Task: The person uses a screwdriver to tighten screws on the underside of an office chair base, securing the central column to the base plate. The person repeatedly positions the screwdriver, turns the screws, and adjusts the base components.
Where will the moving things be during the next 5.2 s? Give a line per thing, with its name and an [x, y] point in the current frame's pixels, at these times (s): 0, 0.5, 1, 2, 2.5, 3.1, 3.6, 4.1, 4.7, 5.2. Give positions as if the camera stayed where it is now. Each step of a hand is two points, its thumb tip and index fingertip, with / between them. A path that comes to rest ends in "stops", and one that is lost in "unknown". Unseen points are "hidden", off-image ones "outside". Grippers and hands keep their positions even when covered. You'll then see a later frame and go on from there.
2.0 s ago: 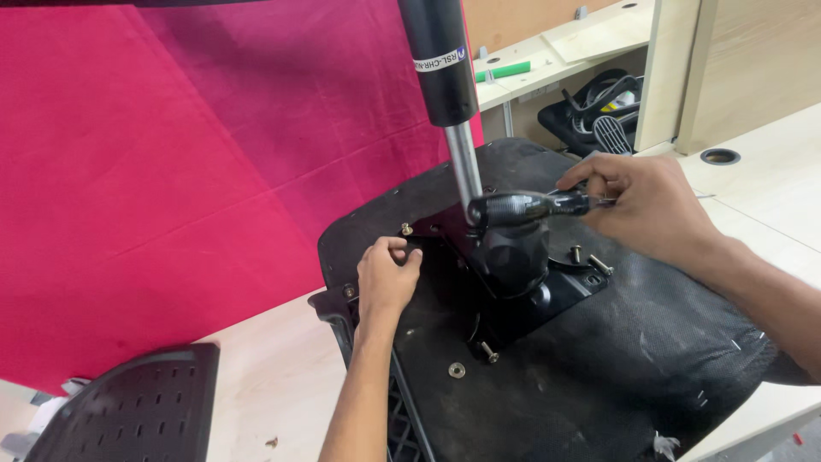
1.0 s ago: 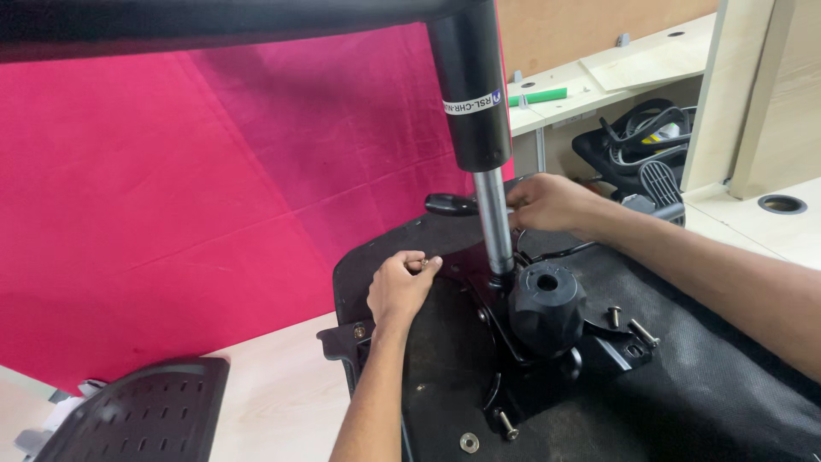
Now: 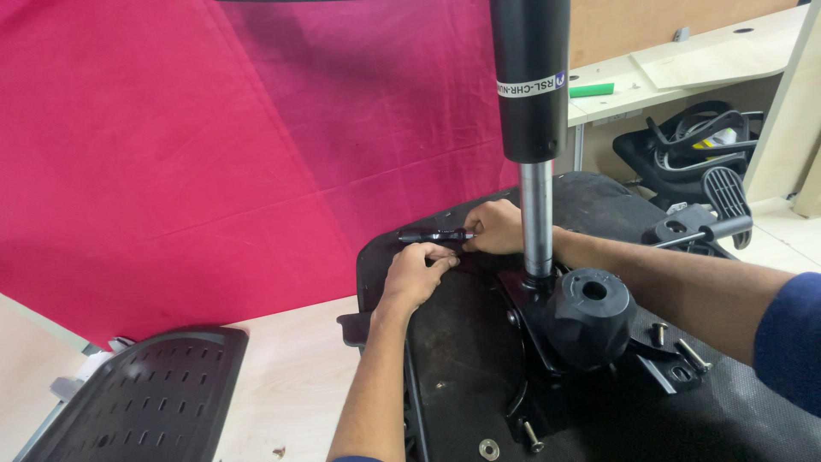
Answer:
black-handled screwdriver: [454, 235] [452, 224] [443, 229] [447, 241] [442, 245] [441, 243] [440, 230] stops
left hand: [455, 261]/[452, 255] [451, 254]/[447, 257] [440, 257]/[446, 251] outside/[431, 267] unknown
right hand: [468, 250]/[471, 233] [461, 239]/[470, 223] [452, 261]/[455, 238] [453, 260]/[454, 236] [453, 259]/[455, 236] [449, 263]/[455, 235] [457, 242]/[456, 226] [459, 242]/[458, 226] [455, 247]/[456, 228] [450, 245]/[453, 225]

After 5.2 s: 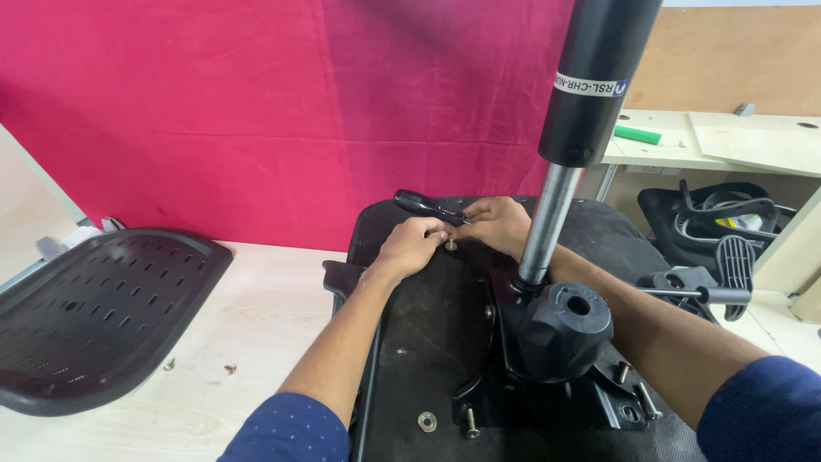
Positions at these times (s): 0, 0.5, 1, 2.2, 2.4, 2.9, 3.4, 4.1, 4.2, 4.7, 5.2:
black-handled screwdriver: [449, 216] [450, 215] [456, 208] [464, 186] [465, 157] [472, 123] [476, 122] [464, 122] [465, 122] [458, 124] [454, 126]
left hand: [449, 235]/[453, 233] [463, 249]/[448, 237] [449, 243]/[453, 235] [450, 244]/[454, 238] [448, 243]/[454, 238] [445, 236]/[458, 226] [449, 231]/[458, 228] [448, 240]/[456, 231] stops
right hand: [458, 232]/[467, 214] [456, 233]/[469, 218] [458, 226]/[473, 218] [464, 202]/[477, 189] [465, 177]/[471, 168] [467, 145]/[469, 124] [467, 146]/[473, 123] [452, 160]/[447, 150] [451, 164]/[447, 151] [454, 164]/[452, 158] [452, 171]/[447, 159]

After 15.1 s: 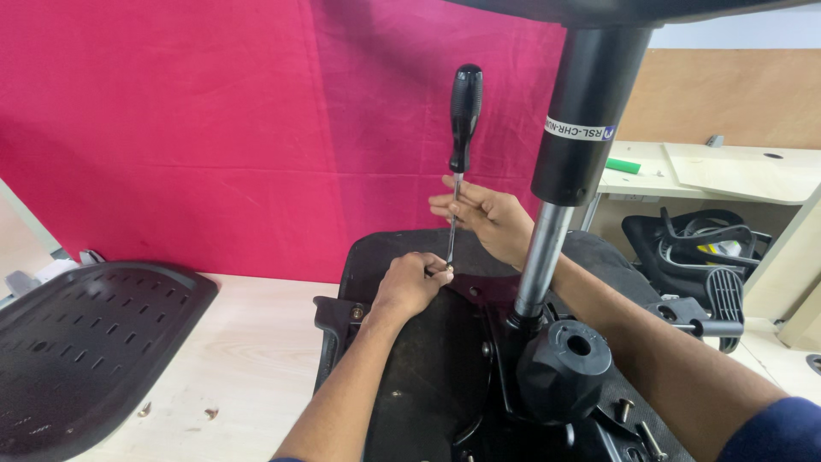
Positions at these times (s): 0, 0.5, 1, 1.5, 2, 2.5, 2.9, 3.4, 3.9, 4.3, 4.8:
black-handled screwdriver: [459, 160] [456, 177] [455, 195] [487, 228] [578, 263] [609, 293] [604, 305] [602, 299] [604, 297] stops
left hand: [451, 276]/[446, 273] [448, 271]/[443, 270] [441, 266]/[428, 265] [422, 259]/[416, 264] [454, 285]/[448, 284] [472, 325]/[460, 293] [471, 328]/[456, 296] [473, 326]/[456, 291] [471, 321]/[443, 272] [468, 317]/[435, 271] [467, 313]/[435, 274]
right hand: [453, 203]/[443, 179] [448, 212]/[440, 202] [468, 215]/[475, 221] [502, 243]/[507, 239] [589, 284]/[598, 284] [610, 338]/[622, 332] [605, 328]/[624, 331] [605, 324]/[616, 320] [602, 321]/[619, 317] [600, 321]/[624, 316] [604, 318]/[626, 305]

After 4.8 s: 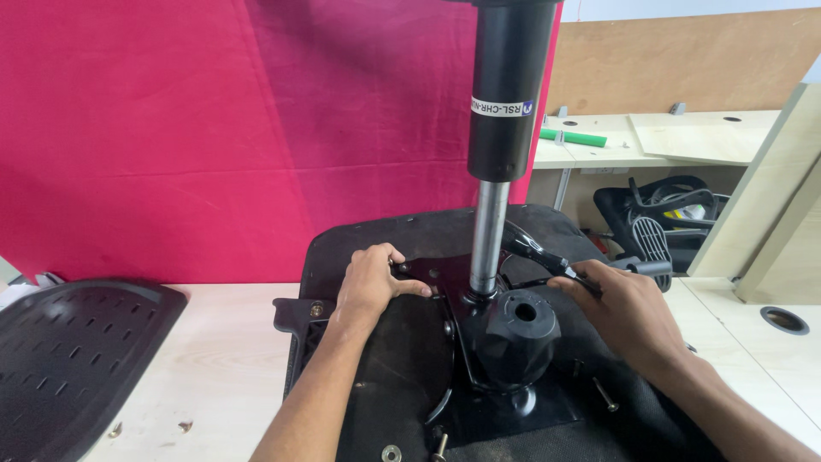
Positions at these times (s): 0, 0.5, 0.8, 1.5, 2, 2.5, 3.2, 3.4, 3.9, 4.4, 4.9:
black-handled screwdriver: [555, 264] [581, 250] [595, 249] [587, 337] [591, 344] [595, 342] [596, 356] stops
left hand: [428, 296]/[396, 262] [427, 294]/[398, 262] [426, 292]/[396, 260] [439, 328]/[427, 331] [477, 353]/[428, 379] [487, 361]/[440, 365] [537, 402]/[451, 367] [535, 398]/[449, 367] [541, 399]/[447, 366] [540, 399]/[455, 376] [535, 396]/[451, 368]
right hand: [552, 287]/[574, 273] [578, 274]/[597, 271] [597, 272]/[601, 274] [594, 370]/[606, 370] [592, 393]/[591, 379] [599, 410]/[595, 384] [609, 413]/[614, 403] [606, 409]/[612, 402] [604, 413]/[604, 390] [599, 412]/[595, 384] [602, 414]/[595, 382]

